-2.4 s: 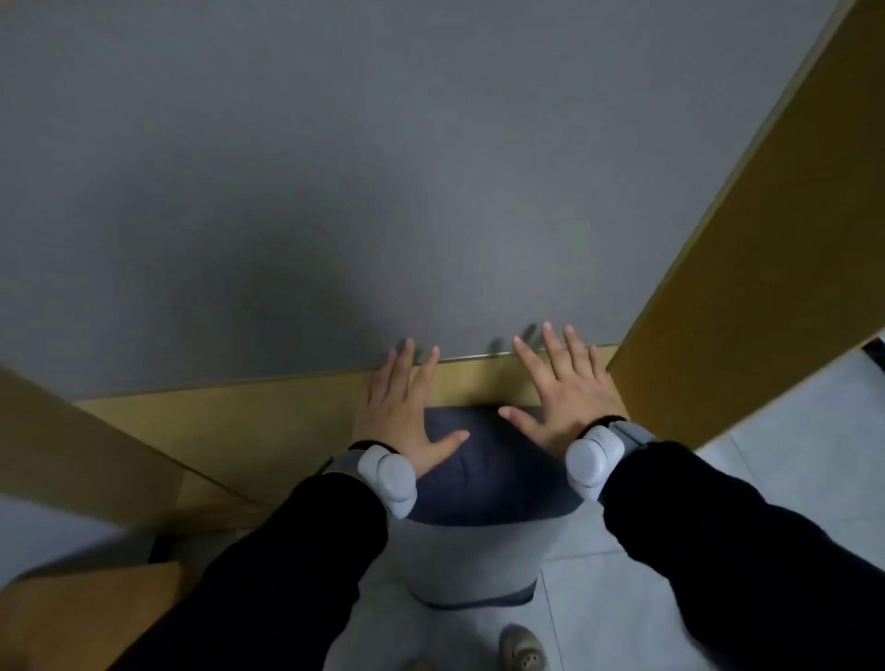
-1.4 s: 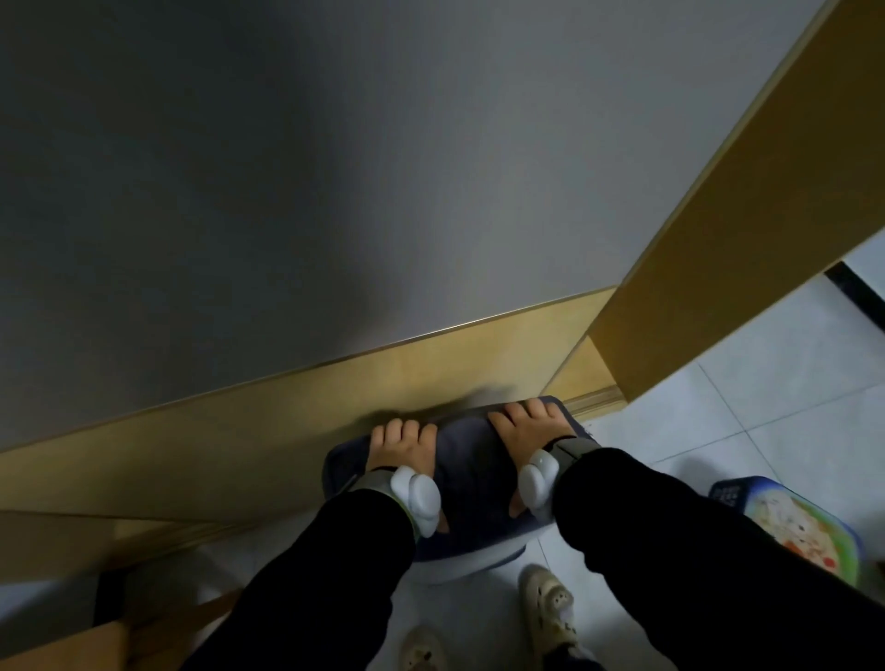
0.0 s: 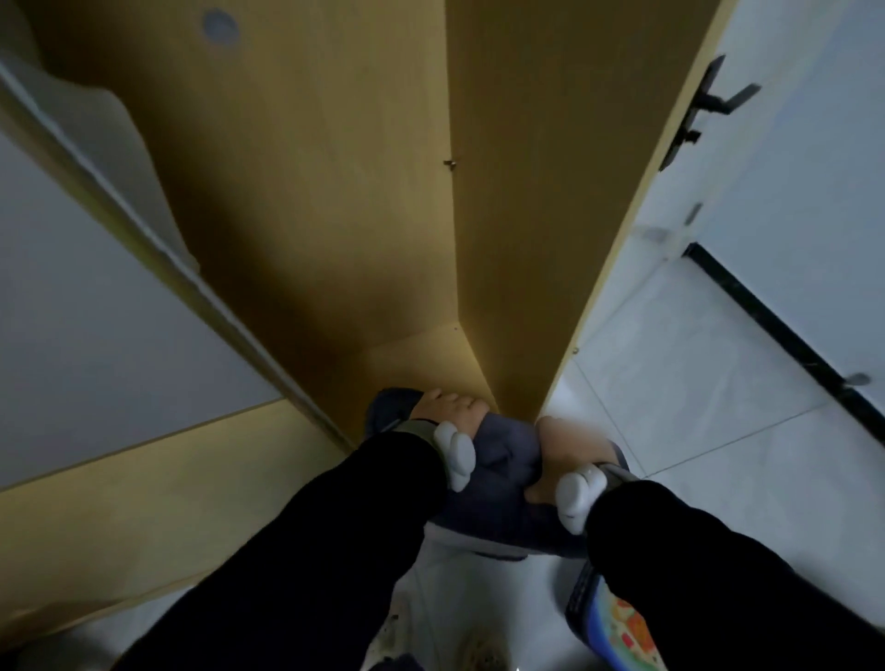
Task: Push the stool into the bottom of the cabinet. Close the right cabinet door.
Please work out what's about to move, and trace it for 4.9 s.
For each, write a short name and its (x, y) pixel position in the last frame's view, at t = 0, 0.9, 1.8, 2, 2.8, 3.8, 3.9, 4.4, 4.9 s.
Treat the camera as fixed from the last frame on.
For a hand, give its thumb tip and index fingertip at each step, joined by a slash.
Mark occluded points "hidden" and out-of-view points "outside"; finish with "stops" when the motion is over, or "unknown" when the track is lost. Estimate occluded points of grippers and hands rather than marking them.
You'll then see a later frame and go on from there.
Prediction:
navy and gray cushioned stool: (501, 481) (452, 278) (458, 236) (463, 227) (368, 195) stops
wooden sliding door with gray band: (118, 394) (118, 394) (118, 394) (118, 394) (118, 394) outside outside outside outside
left hand: (476, 444)/(484, 406) (437, 247)/(439, 214) (459, 242)/(445, 199) (463, 214)/(435, 159) outside unknown
right hand: (525, 500)/(546, 448) (464, 265)/(481, 258) (468, 224)/(502, 221) (459, 196)/(485, 179) outside outside outside/(11, 31) outside/(111, 7) outside

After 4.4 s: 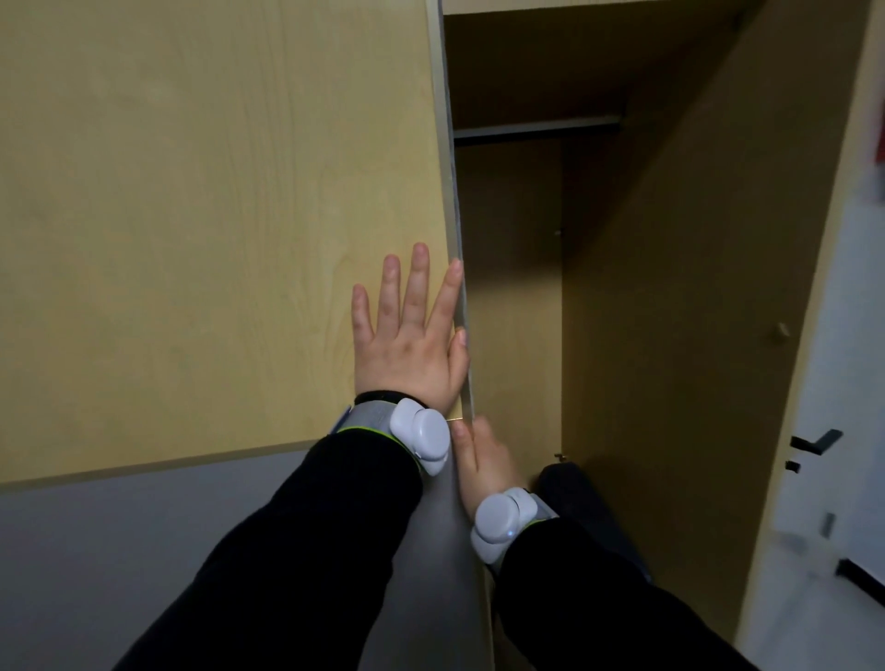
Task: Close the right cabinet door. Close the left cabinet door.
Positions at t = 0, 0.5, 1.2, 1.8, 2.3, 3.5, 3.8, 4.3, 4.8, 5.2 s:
wooden sliding door with gray band: (228, 332) (280, 322) (338, 315) (381, 315) (428, 306) (445, 313) (419, 302) stops
left hand: (456, 328)/(445, 256) (535, 318)/(529, 246) (623, 307)/(619, 238) (688, 299)/(687, 230) (741, 293)/(742, 227) (787, 301)/(783, 258) (744, 307)/(734, 236) (366, 366)/(309, 265) outside outside
right hand: (454, 418)/(460, 439) (526, 405)/(530, 426) (606, 394)/(601, 414) (666, 384)/(654, 403) (727, 378)/(712, 408) (773, 373)/(806, 412) (730, 341)/(717, 332) (411, 383)/(432, 283) (1, 501)/(87, 375) outside

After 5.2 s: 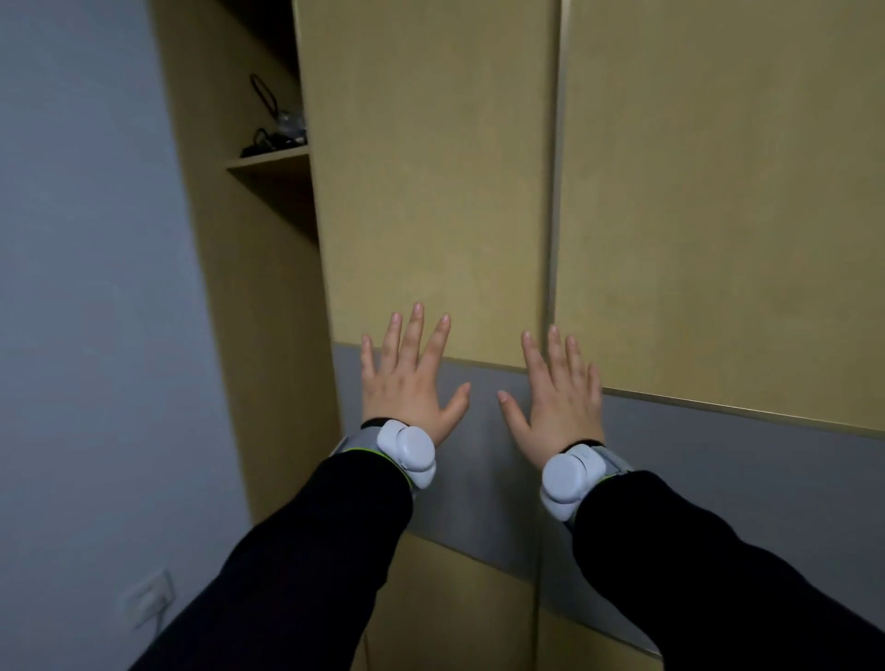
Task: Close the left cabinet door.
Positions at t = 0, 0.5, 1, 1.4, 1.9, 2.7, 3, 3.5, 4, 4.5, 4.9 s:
wooden sliding door with gray band: (440, 304) (440, 304) (440, 304) (409, 286) (450, 307) (452, 307) (437, 305) (425, 307) (446, 312) (460, 320) (505, 309)
left hand: (465, 383)/(440, 313) (378, 382)/(357, 326) (330, 355)/(310, 318) (335, 348)/(319, 332) (337, 347)/(343, 356) (316, 342)/(323, 351) (299, 340)/(307, 347) (279, 342)/(287, 343) (296, 343)/(304, 352) (303, 366)/(308, 360) (317, 369)/(312, 353)
right hand: (503, 392)/(527, 329) (395, 363)/(412, 310) (335, 326)/(337, 289) (330, 327)/(329, 290) (330, 327)/(334, 292) (311, 321)/(311, 288) (295, 320)/(294, 288) (279, 320)/(278, 290) (302, 327)/(297, 294) (295, 332)/(289, 296) (328, 345)/(323, 311)

